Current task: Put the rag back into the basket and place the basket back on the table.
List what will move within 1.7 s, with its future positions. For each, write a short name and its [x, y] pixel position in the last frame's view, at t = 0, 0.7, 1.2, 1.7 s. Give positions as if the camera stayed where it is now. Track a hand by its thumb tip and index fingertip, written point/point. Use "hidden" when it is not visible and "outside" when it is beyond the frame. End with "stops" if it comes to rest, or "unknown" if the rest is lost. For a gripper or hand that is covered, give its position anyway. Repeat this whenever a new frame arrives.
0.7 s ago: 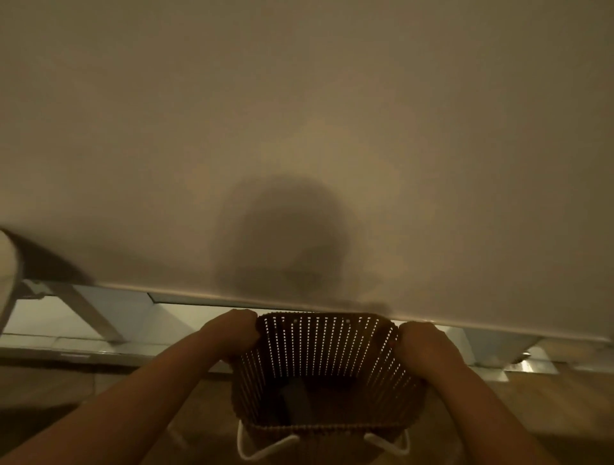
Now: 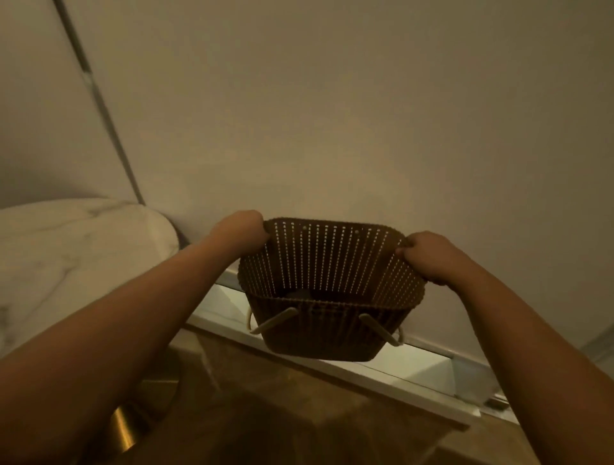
brown perforated basket: [329, 290] [140, 258] [82, 254] [80, 260]
left hand: [266, 231]/[256, 235] [50, 244]/[58, 249] [7, 265]/[11, 269] [11, 266]/[1, 283]
right hand: [398, 249]/[405, 263] [183, 206]/[196, 205] [120, 204]/[128, 203] [105, 206]/[120, 203]

